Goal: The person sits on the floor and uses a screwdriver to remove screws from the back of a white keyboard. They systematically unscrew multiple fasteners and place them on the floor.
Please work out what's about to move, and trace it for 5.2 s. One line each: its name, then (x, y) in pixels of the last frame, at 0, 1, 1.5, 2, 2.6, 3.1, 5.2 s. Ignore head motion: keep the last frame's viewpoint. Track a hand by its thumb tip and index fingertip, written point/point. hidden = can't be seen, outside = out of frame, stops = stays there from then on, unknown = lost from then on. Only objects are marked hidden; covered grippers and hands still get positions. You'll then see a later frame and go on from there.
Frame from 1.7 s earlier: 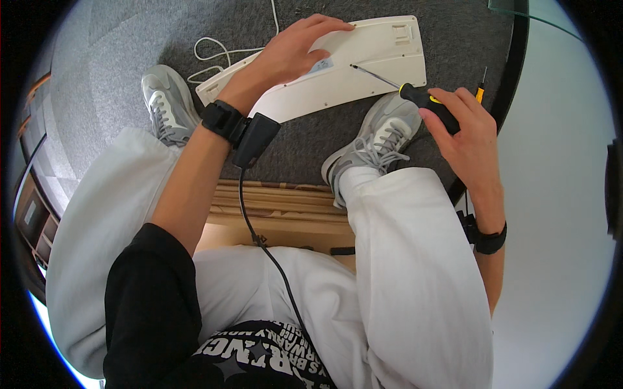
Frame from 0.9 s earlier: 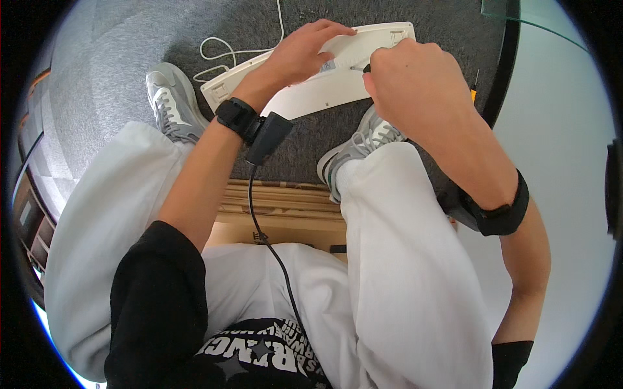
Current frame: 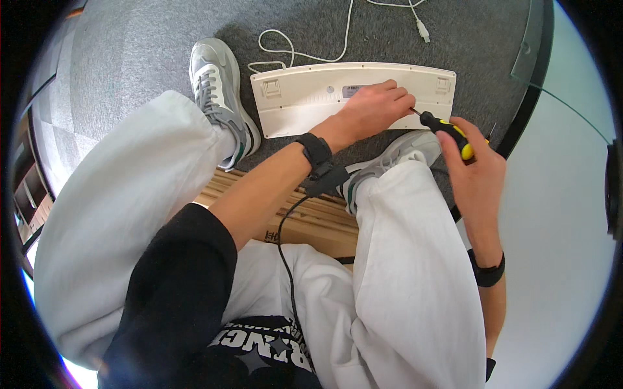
black and yellow screwdriver: (438, 125) (438, 129) (431, 141) (442, 144) (434, 138) (450, 145) (440, 133)
left hand: (409, 115)/(406, 107) (407, 119)/(416, 110) (419, 143)/(438, 126) (431, 144)/(451, 128) (415, 141)/(438, 121) (426, 159)/(450, 133) (370, 83)/(377, 59)
right hand: (440, 139)/(455, 128) (441, 144)/(456, 139) (432, 157)/(435, 148) (442, 154)/(449, 138) (447, 161)/(463, 143) (459, 174)/(452, 149) (451, 165)/(455, 142)

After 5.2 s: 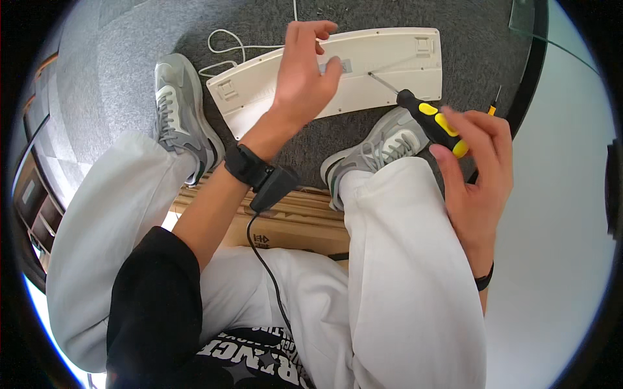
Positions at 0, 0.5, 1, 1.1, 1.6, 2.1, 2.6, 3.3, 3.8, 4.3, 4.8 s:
black and yellow screwdriver: (421, 111) (436, 117) (448, 122) (453, 124) (485, 141) (490, 149) (485, 134) (444, 110) (432, 109) (401, 88) (412, 103)
left hand: (333, 59)/(333, 29) (336, 65)/(345, 55) (362, 99)/(360, 92) (364, 99)/(365, 91) (427, 120)/(435, 120) (430, 142)/(422, 138) (352, 81)/(320, 92) (336, 62)/(342, 49) (337, 64)/(346, 48) (342, 61)/(364, 47) (345, 60)/(340, 31)

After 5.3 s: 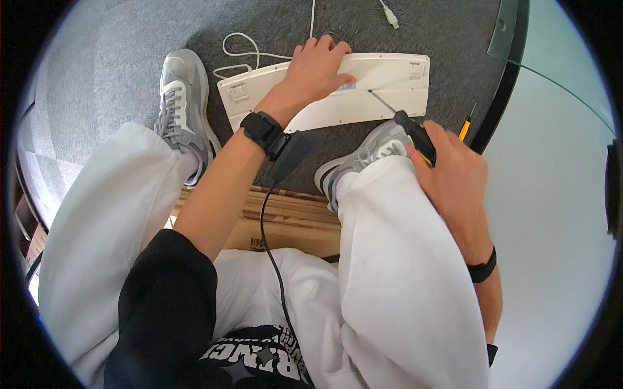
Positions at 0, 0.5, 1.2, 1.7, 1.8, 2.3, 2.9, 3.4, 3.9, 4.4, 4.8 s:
black and yellow screwdriver: (413, 130) (417, 137) (416, 133) (416, 131) (416, 131) (410, 114) (403, 105) (410, 108) (407, 110) (399, 101) (403, 114)
left hand: (350, 78)/(345, 51) (345, 77)/(341, 50) (343, 75)/(340, 49) (344, 76)/(340, 49) (344, 76)/(340, 49) (344, 75)/(341, 49) (348, 77)/(346, 53) (341, 74)/(348, 51) (340, 71)/(347, 50) (371, 94)/(388, 72) (399, 125)/(407, 107)
right hand: (413, 147)/(429, 131) (416, 152)/(433, 144) (415, 150)/(432, 141) (414, 148)/(432, 141) (414, 146)/(433, 141) (409, 121)/(432, 134) (397, 107)/(424, 122) (405, 109)/(429, 122) (401, 114)/(429, 121) (397, 111)/(417, 104) (399, 126)/(415, 111)

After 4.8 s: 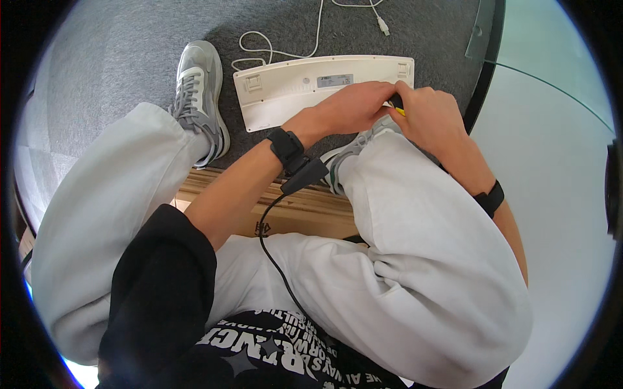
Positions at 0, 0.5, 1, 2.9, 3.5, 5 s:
black and yellow screwdriver: (395, 101) (407, 95) (409, 105) (420, 124) (416, 123) (412, 98)
left hand: (392, 111)/(398, 96) (399, 104)/(399, 88) (399, 113)/(409, 94) (413, 131)/(427, 113) (396, 131)/(413, 110) (347, 74)/(357, 68)
right hand: (392, 111)/(405, 99) (408, 97)/(427, 105) (419, 119)/(420, 93) (426, 135)/(434, 123) (418, 141)/(431, 128) (421, 116)/(427, 88)

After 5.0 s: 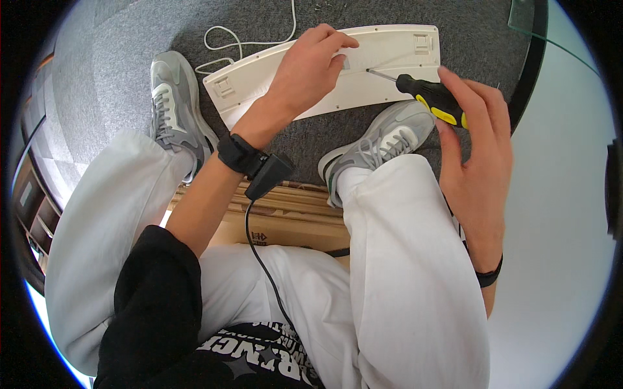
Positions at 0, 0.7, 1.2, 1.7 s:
black and yellow screwdriver: (422, 92) (422, 103) (424, 100) (451, 114)
left hand: (341, 56)/(354, 46) (339, 48)/(352, 46) (339, 48)/(351, 47) (366, 59)/(366, 67)
right hand: (437, 121)/(445, 77) (429, 129)/(436, 87) (441, 123)/(447, 96) (479, 138)/(488, 116)

